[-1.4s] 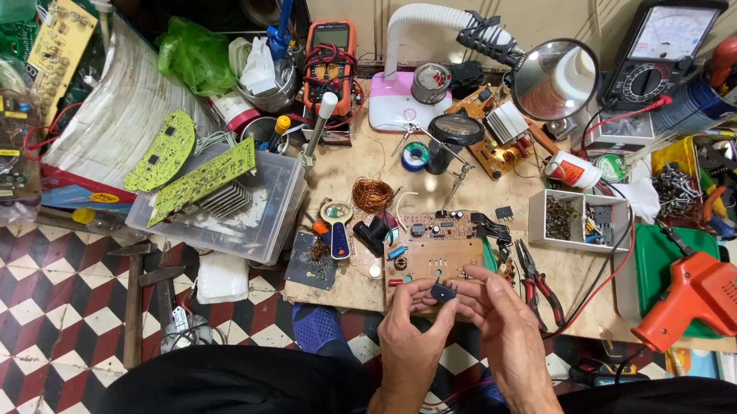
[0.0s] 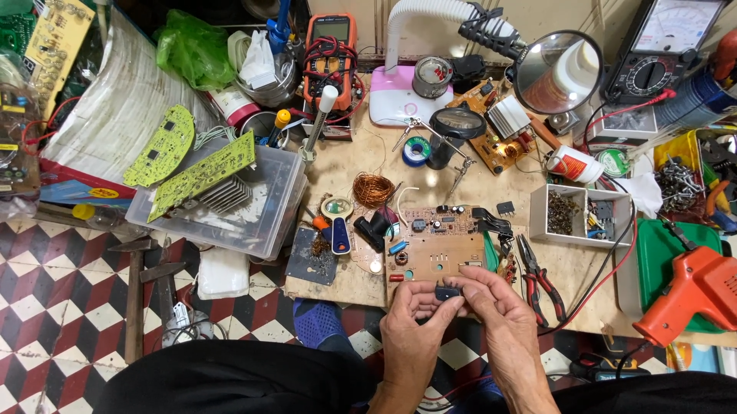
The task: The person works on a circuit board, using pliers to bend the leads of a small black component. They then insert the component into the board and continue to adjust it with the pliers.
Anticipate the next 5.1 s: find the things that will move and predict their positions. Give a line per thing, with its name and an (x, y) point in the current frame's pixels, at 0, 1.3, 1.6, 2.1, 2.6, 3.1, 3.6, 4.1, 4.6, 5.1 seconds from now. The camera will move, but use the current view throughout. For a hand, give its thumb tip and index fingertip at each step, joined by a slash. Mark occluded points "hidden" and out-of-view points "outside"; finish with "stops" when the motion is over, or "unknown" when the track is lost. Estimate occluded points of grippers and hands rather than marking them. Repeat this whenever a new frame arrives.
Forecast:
small black component with metal leads: (447, 293) (399, 310) (393, 307) (412, 306) (434, 308) stops
left hand: (460, 301)/(437, 291) (385, 307)/(387, 303) (391, 311)/(387, 303) (403, 309)/(404, 303) (426, 313)/(429, 309) stops
right hand: (468, 285)/(459, 269) (441, 310)/(451, 272) (453, 314)/(465, 281) (461, 308)/(458, 292) (444, 318)/(443, 303) stops

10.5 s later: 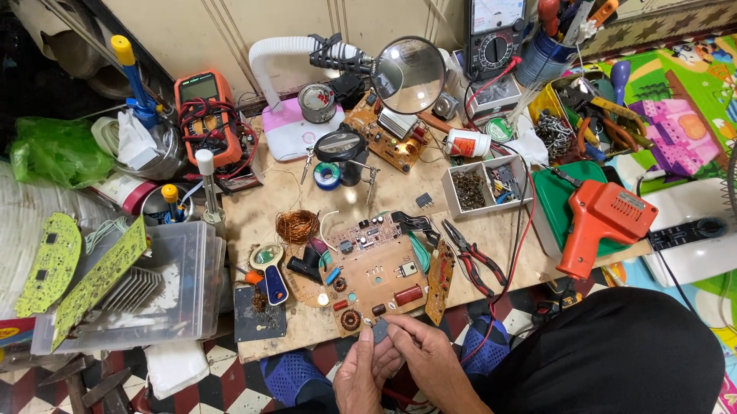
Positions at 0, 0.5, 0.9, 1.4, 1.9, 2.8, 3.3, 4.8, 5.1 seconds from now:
small black component with metal leads: (378, 331) (376, 330) (374, 329) (366, 294) (370, 287) (362, 309) (366, 308) (379, 300) (373, 299)
small black component with metal leads: (424, 200) (424, 200) (424, 200) (424, 200) (413, 225) (379, 300) (380, 300) (466, 245) (467, 246)
left hand: (365, 328)/(381, 326) (365, 326)/(380, 330) (364, 329)/(375, 327) (354, 294)/(362, 299) (357, 287)/(365, 287) (345, 305)/(359, 300) (352, 306)/(359, 301) (372, 301)/(376, 293) (372, 304)/(376, 290)
right hand: (393, 328)/(380, 319) (392, 329)/(379, 319) (388, 327)/(378, 318) (456, 207)/(450, 193) (423, 207)/(420, 193) (381, 320)/(385, 273) (381, 315)/(391, 268) (469, 247)/(472, 226) (477, 243)/(482, 220)

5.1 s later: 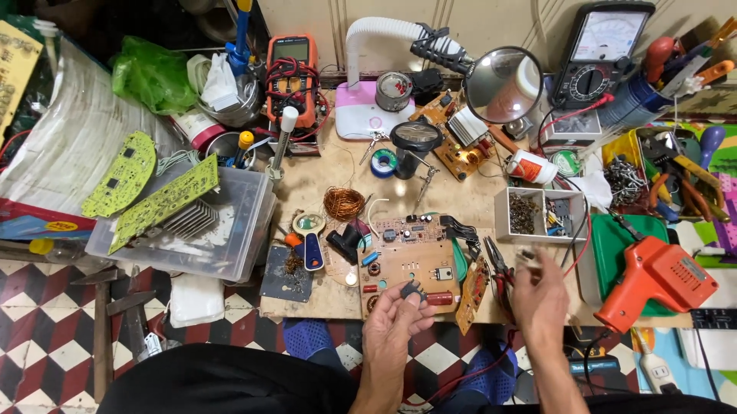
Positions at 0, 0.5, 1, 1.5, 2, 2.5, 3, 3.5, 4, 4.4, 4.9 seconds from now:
small black component with metal leads: (411, 292) (417, 306) (416, 294) (412, 293) (411, 297) (417, 300) (421, 303) stops
red and black needle-nose pliers: (501, 276) (505, 277) (552, 296) (471, 355) (455, 361) (463, 363) (467, 366) (460, 368) (458, 367) (465, 371) (458, 371)
left hand: (412, 297)/(414, 285) (409, 303)/(421, 296) (423, 305)/(422, 283) (411, 297)/(412, 280) (410, 300)/(413, 295) (417, 306)/(421, 296) (420, 309)/(425, 300) (425, 309)/(427, 301) (422, 308)/(425, 302) (426, 311)/(428, 310) (424, 309)/(428, 303)
right hand: (524, 267)/(533, 246) (490, 276)/(510, 264) (539, 308)/(535, 294) (469, 367)/(452, 346) (457, 369)/(436, 375) (466, 372)/(444, 377) (468, 374)/(442, 367) (458, 378)/(448, 381) (460, 377)/(438, 396) (463, 376)/(455, 413) (454, 376)/(445, 382)

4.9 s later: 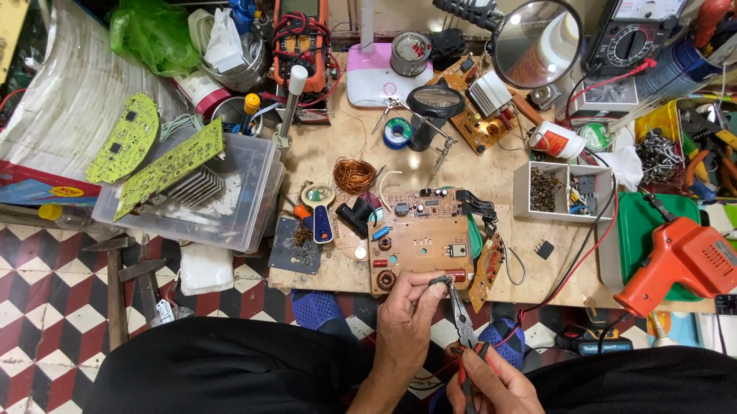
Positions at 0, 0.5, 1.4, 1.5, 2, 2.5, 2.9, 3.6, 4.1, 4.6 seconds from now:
red and black needle-nose pliers: (470, 348) (476, 347) (492, 342) (490, 344) (487, 343) (487, 346) (486, 348) stops
left hand: (439, 286)/(443, 280) (445, 286)/(453, 277) (440, 278)/(437, 266) (440, 279)/(444, 268) (448, 289)/(457, 280) (450, 289)/(458, 281) (451, 291)/(459, 284) stops
right hand: (465, 354)/(456, 359) (474, 352)/(456, 350) (494, 355)/(470, 342) (492, 353)/(467, 343) (487, 355)/(465, 361) (490, 356)/(469, 363) (489, 355)/(467, 353) (491, 360)/(471, 363) (491, 356)/(475, 370) (484, 361)/(481, 375)

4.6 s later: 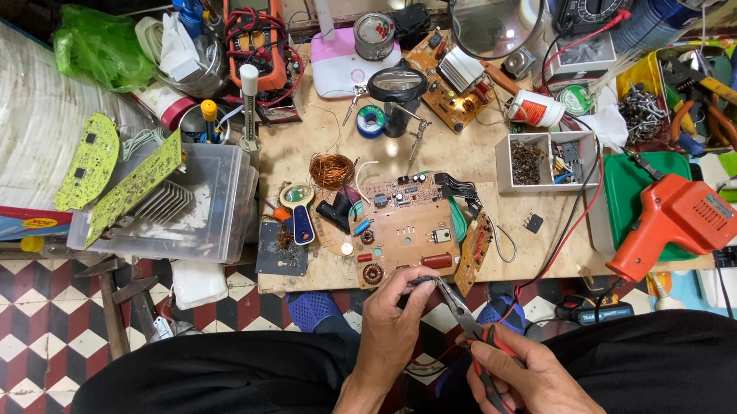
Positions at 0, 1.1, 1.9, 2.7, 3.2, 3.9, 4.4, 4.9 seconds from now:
red and black needle-nose pliers: (477, 337) (459, 332) (486, 326) (466, 330) (465, 334) (469, 331) stops
left hand: (429, 283)/(438, 277) (421, 279)/(431, 271) (419, 272)/(417, 260) (426, 277)/(429, 260) (422, 282)/(430, 265) (427, 283)/(432, 272) (425, 285)/(427, 279) (425, 285)/(428, 280)
right hand: (472, 346)/(471, 361) (451, 336)/(446, 347) (490, 336)/(466, 328) (468, 333)/(450, 345) (469, 342)/(451, 347) (471, 343)/(459, 364) (476, 338)/(454, 340) (476, 340)/(459, 352)

